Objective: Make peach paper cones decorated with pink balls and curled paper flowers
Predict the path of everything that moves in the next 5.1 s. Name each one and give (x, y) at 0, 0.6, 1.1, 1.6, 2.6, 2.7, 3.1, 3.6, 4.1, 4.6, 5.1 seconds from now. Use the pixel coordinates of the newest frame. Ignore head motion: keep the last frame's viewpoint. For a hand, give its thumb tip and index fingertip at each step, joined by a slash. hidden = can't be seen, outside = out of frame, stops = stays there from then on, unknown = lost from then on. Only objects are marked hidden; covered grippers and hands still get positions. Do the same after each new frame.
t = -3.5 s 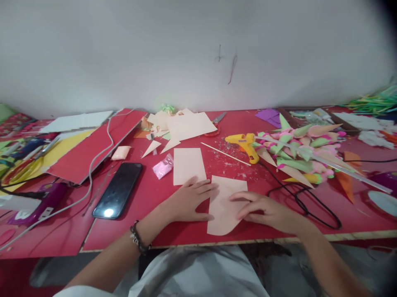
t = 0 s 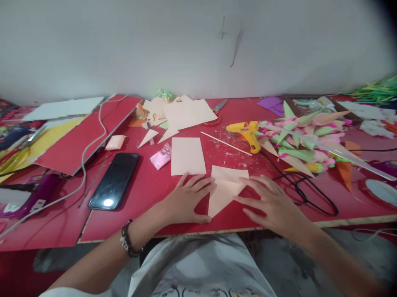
peach paper sheet: (225, 188) (226, 188) (226, 178) (233, 191) (211, 186) (210, 186) (208, 188) (208, 185) (207, 188) (206, 189) (214, 196)
left hand: (212, 221)/(218, 185) (213, 221)/(219, 185) (227, 202)/(234, 180) (205, 179)/(219, 178) (203, 202)/(199, 202) (201, 201)/(195, 204) (196, 198)/(201, 185) (189, 212)/(204, 202) (174, 216)/(189, 205) (175, 216)/(189, 204) (198, 200)/(205, 194)
right hand: (245, 207)/(234, 200) (248, 187)/(243, 176) (241, 183)/(243, 182) (239, 196)/(235, 172) (217, 197)/(217, 200) (216, 195)/(219, 198) (223, 191)/(225, 195) (222, 201)/(204, 201) (239, 201)/(219, 200) (218, 197)/(206, 178) (224, 182)/(216, 192)

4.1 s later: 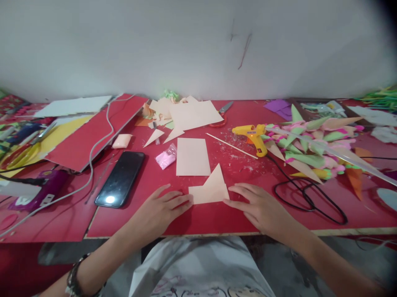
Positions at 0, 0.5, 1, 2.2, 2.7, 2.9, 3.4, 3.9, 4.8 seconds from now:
peach paper sheet: (212, 189) (211, 190) (220, 198) (220, 200) (216, 204) (213, 199) (212, 200) (213, 201) (208, 203)
peach paper strip: hidden hidden hidden hidden hidden (230, 201) (231, 201) (250, 214) (199, 175)
left hand: (178, 216)/(194, 205) (180, 216)/(194, 205) (204, 201)/(210, 195) (213, 197)/(212, 183) (209, 199)/(213, 181) (211, 199)/(214, 182) (211, 198)/(214, 182) (212, 199)/(214, 182) (193, 170)/(188, 178)
right hand: (245, 204)/(224, 202) (223, 199)/(212, 180) (230, 184)/(221, 194) (225, 180)/(221, 171) (230, 188)/(223, 187) (234, 192)/(229, 190) (236, 201)/(232, 189) (258, 219)/(246, 216) (215, 191)/(213, 170)

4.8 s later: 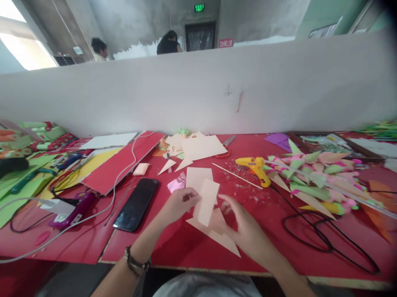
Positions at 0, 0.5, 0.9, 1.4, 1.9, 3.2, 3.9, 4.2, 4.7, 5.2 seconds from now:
peach paper sheet: (215, 231) (212, 223) (213, 221) (209, 215) (221, 242) (214, 224) stops
left hand: (201, 197)/(197, 204) (170, 148)/(170, 147) unknown
right hand: (221, 220)/(219, 198) (221, 232)/(219, 206) (224, 231)/(218, 209) (224, 224)/(214, 216) (240, 237)/(230, 243) (228, 218)/(236, 232) (227, 218)/(228, 220) (208, 245)/(198, 237) (242, 242)/(233, 235) (247, 241)/(239, 224)

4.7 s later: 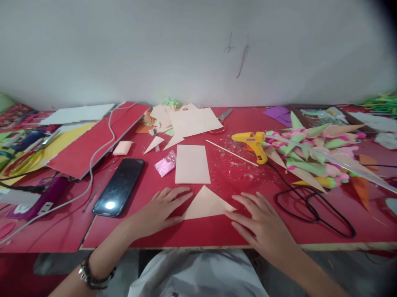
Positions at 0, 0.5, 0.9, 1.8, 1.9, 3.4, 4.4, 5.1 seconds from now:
peach paper sheet: (206, 205) (207, 204) (209, 200) (206, 192) (206, 188) (207, 186) (201, 194) (202, 193)
left hand: (182, 216)/(194, 193) (190, 217)/(201, 190) (189, 206)/(200, 205) (191, 210)/(189, 213) (187, 197)/(185, 191) (203, 197)/(207, 190) (204, 197)/(206, 194) (205, 191)/(207, 200)
right hand: (234, 220)/(225, 213) (239, 218)/(231, 202) (228, 221)/(213, 206) (221, 197)/(227, 203) (221, 192)/(229, 202) (208, 196)/(206, 195) (205, 203)/(201, 198) (215, 191)/(215, 197)

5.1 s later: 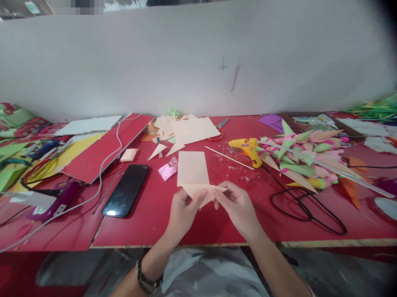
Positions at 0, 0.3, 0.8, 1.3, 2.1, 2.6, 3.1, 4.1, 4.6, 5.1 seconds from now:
peach paper sheet: (202, 192) (206, 196) (205, 194) (205, 189) (212, 197) (215, 196) (215, 199) (213, 198) (214, 199) (214, 201)
left hand: (205, 191)/(206, 200) (211, 195)/(212, 200) (208, 200)/(199, 218) (197, 192)/(189, 208) (202, 196)/(195, 214) (211, 202)/(208, 214) (209, 199)/(206, 216) (207, 197)/(212, 219) (214, 208)/(208, 221) (216, 209)/(207, 223)
right hand: (213, 190)/(214, 196) (214, 192)/(212, 196) (214, 191)/(215, 202) (216, 198)/(209, 183) (213, 210)/(206, 199) (214, 195)/(214, 186) (214, 194)/(214, 184) (213, 198)/(221, 202) (211, 203)/(214, 206) (214, 192)/(222, 208)

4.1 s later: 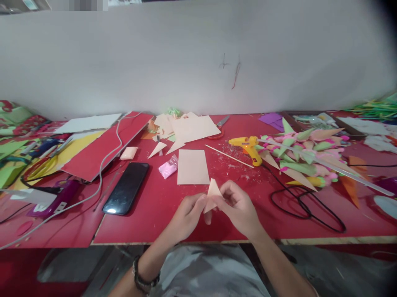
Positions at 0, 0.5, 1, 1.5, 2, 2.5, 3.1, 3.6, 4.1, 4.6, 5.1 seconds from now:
peach paper sheet: (213, 196) (214, 196) (214, 199) (207, 193) (200, 193) (216, 164) stops
peach paper sheet: (193, 167) (193, 167) (193, 167) (193, 167) (193, 167) (193, 167) (173, 147) (217, 197) (222, 200) (218, 202) (218, 200)
left hand: (207, 195)/(212, 217) (214, 206)/(208, 219) (216, 207)/(207, 221) (208, 201)/(203, 214) (203, 203)/(200, 230) (184, 194)/(184, 178) (188, 187)/(191, 185) (204, 219)/(213, 203) (214, 232)/(216, 203) (216, 217)/(213, 194) (214, 217)/(212, 193)
right hand: (213, 196)/(221, 200) (211, 201)/(214, 204) (213, 190)/(222, 206) (206, 199)/(211, 206) (206, 199)/(214, 216) (226, 180)/(227, 169) (218, 193)/(210, 176) (234, 210)/(225, 212) (238, 214)/(232, 216) (222, 198)/(225, 205) (220, 194)/(224, 200)

